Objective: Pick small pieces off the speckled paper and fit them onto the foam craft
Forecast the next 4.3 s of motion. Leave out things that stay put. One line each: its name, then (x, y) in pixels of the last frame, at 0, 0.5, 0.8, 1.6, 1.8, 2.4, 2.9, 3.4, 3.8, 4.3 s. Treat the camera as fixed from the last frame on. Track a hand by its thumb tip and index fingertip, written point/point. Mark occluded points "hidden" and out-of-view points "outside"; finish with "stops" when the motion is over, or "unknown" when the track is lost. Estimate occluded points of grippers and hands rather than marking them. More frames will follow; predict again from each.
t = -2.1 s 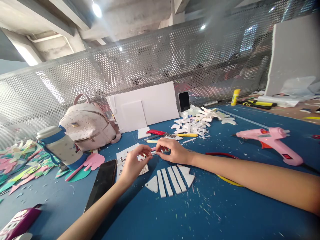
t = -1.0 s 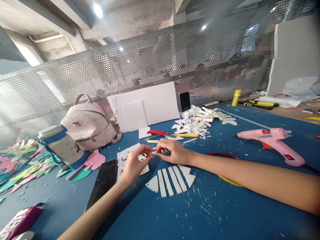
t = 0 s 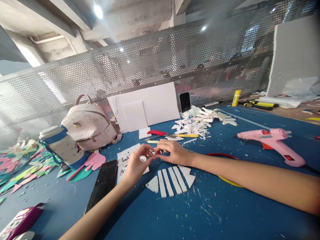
left hand: (154, 157)/(153, 151) (149, 153)/(152, 150) (154, 157)/(156, 156) (130, 138)/(129, 142) (138, 142)/(137, 145) (149, 149)/(149, 153) (151, 155)/(154, 157) (125, 155)/(125, 157) (127, 156)/(127, 158) (125, 155)/(125, 156)
right hand: (158, 155)/(156, 156) (157, 153)/(157, 154) (158, 153)/(157, 154) (161, 143)/(159, 142) (161, 143)/(157, 140) (157, 152)/(156, 152) (157, 154)/(155, 154) (159, 148)/(159, 150) stops

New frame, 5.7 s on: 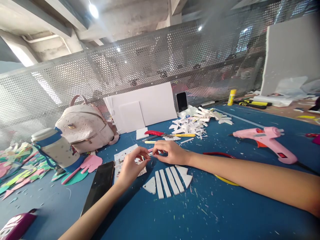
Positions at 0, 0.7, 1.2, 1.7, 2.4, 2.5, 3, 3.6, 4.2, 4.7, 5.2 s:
left hand: (149, 159)/(149, 154) (148, 158)/(149, 153) (149, 158)/(149, 152) (148, 158)/(149, 153) (151, 160)/(151, 152) (151, 160)/(150, 151) (151, 161)/(147, 145) (150, 160)/(148, 147) (147, 158)/(149, 148) (136, 151)/(145, 144) (137, 149)/(142, 143)
right hand: (156, 156)/(155, 156) (157, 155)/(154, 156) (156, 155)/(155, 156) (156, 156)/(155, 157) (155, 159)/(154, 160) (155, 159)/(154, 160) (154, 161)/(152, 161) (153, 156)/(154, 156) (155, 157)/(152, 156) (155, 152)/(147, 151) (155, 156)/(142, 153)

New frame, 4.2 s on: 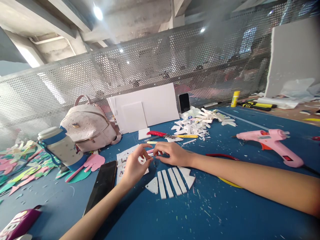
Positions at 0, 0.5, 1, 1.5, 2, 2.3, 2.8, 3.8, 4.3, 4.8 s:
tiny decorative sequin: hidden hidden hidden (138, 145) (139, 145) (146, 153) (153, 156) stops
left hand: (149, 158)/(151, 148) (139, 151)/(148, 144) (140, 149)/(146, 143) (137, 146)/(130, 136) (137, 146)/(129, 137) (145, 151)/(142, 143) (151, 157)/(149, 149) (150, 157)/(147, 145) stops
right hand: (158, 157)/(155, 157) (158, 153)/(150, 152) (157, 157)/(145, 153) (158, 151)/(148, 148) (159, 148)/(153, 150) (159, 145)/(157, 146) (156, 155)/(155, 154) (159, 154)/(158, 155) stops

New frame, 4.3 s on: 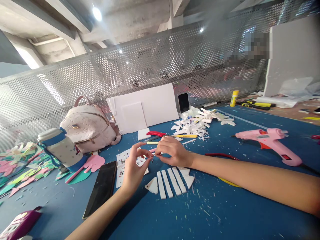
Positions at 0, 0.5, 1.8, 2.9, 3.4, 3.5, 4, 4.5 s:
left hand: (150, 157)/(146, 145) (149, 157)/(146, 146) (153, 158)/(151, 154) (159, 164)/(161, 168) (155, 158)/(157, 161) (153, 156)/(154, 158) (149, 156)/(151, 157) (129, 146)/(131, 147)
right hand: (158, 154)/(157, 155) (158, 154)/(158, 156) (157, 158)/(154, 158) (163, 144)/(161, 144) (163, 146)/(157, 147) (161, 149)/(155, 151) (156, 155)/(155, 155) (157, 149)/(158, 151)

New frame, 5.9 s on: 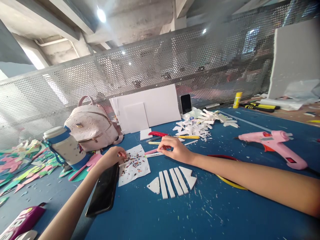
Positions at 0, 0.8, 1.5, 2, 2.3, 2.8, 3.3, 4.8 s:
tiny decorative sequin: hidden hidden hidden (129, 150) (137, 151) (152, 157) (154, 159) (151, 157)
left hand: (126, 157)/(127, 160) (126, 157)/(127, 158) (127, 156)/(128, 158) (131, 151)/(130, 153) (139, 149)/(136, 152) (152, 159)/(150, 153) (154, 160)/(151, 154) (152, 157)/(149, 150)

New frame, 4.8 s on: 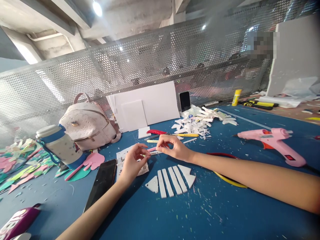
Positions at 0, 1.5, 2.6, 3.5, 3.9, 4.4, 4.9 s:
left hand: (150, 156)/(147, 148) (148, 153)/(145, 146) (149, 154)/(146, 147) (151, 158)/(149, 149) (150, 159)/(150, 151) (154, 166)/(156, 158) (158, 169)/(157, 156)
right hand: (157, 148)/(159, 151) (158, 147)/(160, 149) (157, 150)/(160, 151) (157, 158)/(155, 157) (159, 154)/(157, 154) (162, 146)/(161, 146) (163, 146)/(161, 146)

